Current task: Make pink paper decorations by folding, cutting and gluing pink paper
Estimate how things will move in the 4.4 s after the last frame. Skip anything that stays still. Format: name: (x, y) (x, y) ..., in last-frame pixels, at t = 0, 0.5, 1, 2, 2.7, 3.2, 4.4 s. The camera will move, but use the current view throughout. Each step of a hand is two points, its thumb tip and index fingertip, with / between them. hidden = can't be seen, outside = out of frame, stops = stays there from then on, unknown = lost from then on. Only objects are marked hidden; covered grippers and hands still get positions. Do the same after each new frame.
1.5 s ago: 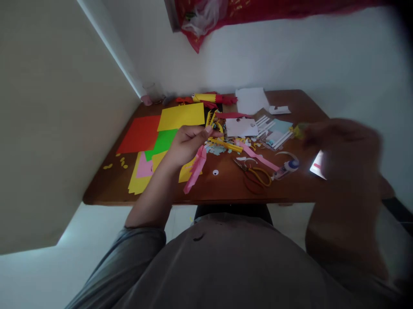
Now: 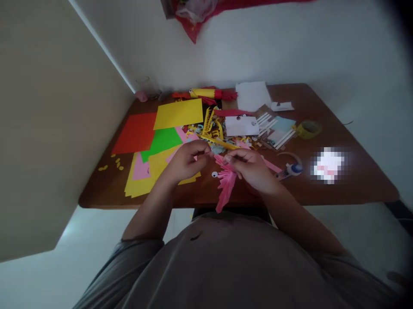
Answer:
pink pleated paper fan: (226, 179) (227, 181) (225, 182) (225, 179) (228, 184) (250, 195) (232, 182)
left hand: (213, 156)/(206, 162) (211, 152)/(209, 170) (223, 163)/(223, 169) (213, 160)/(214, 163) (222, 159)/(223, 164) (227, 165)/(226, 171) (223, 163)/(222, 167)
right hand: (225, 157)/(225, 163) (217, 164)/(222, 169) (221, 158)/(224, 164) (226, 157)/(228, 160) (219, 169)/(222, 174) (228, 165)/(221, 162) (221, 167)/(224, 162)

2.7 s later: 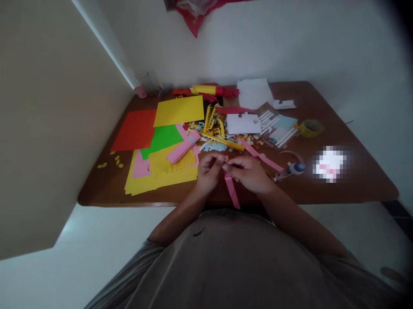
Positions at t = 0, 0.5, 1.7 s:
pink pleated paper fan: (230, 183) (252, 194) (234, 180)
right hand: (222, 167)/(224, 173) (230, 163)/(223, 160) (224, 165)/(226, 160)

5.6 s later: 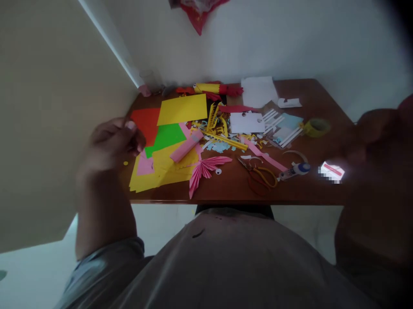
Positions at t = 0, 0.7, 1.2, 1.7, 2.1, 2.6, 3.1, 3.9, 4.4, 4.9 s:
pink pleated paper fan: (204, 168) (204, 168) (204, 168) (204, 168) (204, 168) (204, 163) (207, 175) (195, 162) (197, 173) (195, 175)
thin red string: hidden hidden hidden hidden hidden hidden (218, 149) (199, 156) (194, 152) (193, 141)

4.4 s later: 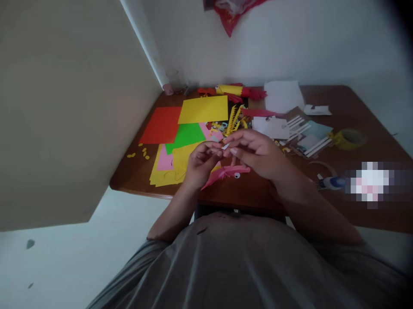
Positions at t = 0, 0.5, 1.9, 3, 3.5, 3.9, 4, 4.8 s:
pink pleated paper fan: (221, 173) (219, 178) (193, 162) (183, 173) (197, 159) stops
thin red string: (223, 153) (223, 142) (245, 134) (246, 150) hidden hidden hidden hidden
left hand: (223, 154)/(219, 149) (227, 154)/(225, 140) (198, 161)/(198, 156) (217, 181)/(214, 168) (229, 155)/(231, 151) (229, 155)/(231, 149) (229, 156)/(232, 150) (228, 173)/(233, 168)
right hand: (230, 151)/(227, 145) (231, 152)/(223, 135) (270, 126)/(269, 134) (280, 139)/(281, 146) (240, 161)/(238, 164) (242, 161)/(242, 165) (244, 160)/(244, 164) (244, 162)/(241, 166)

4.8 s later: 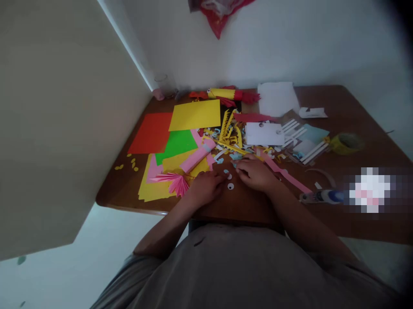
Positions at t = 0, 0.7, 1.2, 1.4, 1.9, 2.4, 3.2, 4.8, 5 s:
pink paper tube with blue band: (197, 156) (197, 156) (202, 151) (205, 153) (239, 177) (258, 180) (252, 183) (221, 174) (208, 173)
left hand: (222, 185)/(227, 178) (223, 189)/(228, 184) (202, 157)/(195, 156) (206, 161)/(199, 156) (238, 179)/(237, 175) (248, 192)/(249, 182) (242, 179)/(247, 187) (216, 179)/(219, 175) (201, 179)/(209, 175)
right hand: (238, 173)/(236, 177) (237, 175)/(238, 181) (239, 168)/(240, 174) (237, 170)/(238, 175) (252, 169)/(237, 161) (247, 186)/(245, 177) (243, 169)/(238, 169) (236, 167)/(235, 177) (234, 176)/(235, 179)

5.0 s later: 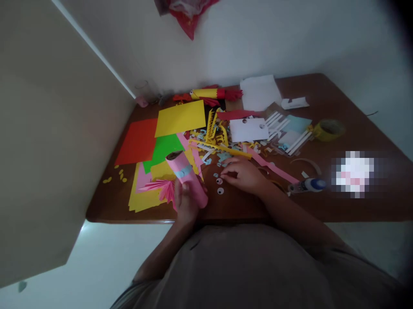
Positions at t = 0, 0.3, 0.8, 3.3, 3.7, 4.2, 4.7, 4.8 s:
pink pleated paper fan: (165, 189) (165, 189) (165, 189) (172, 166) stops
pink paper tube with blue band: (187, 179) (155, 183) (88, 216) (178, 186) (197, 188) (196, 191) (208, 188) (214, 192)
thin red string: (187, 184) (187, 184) (172, 193) (182, 150) (172, 155) stops
left hand: (184, 184)/(194, 179) (148, 188)/(160, 174) (77, 221)/(98, 203) (176, 196)/(179, 188) (196, 198)/(193, 183) (188, 199)/(192, 185) (203, 196)/(205, 183) (208, 199)/(210, 188)
right hand: (221, 176)/(223, 179) (224, 166)/(231, 175) (202, 182)/(200, 184) (197, 144)/(193, 144) (220, 185)/(222, 183) (223, 186)/(221, 185) (231, 194)/(224, 176) (228, 203)/(220, 179)

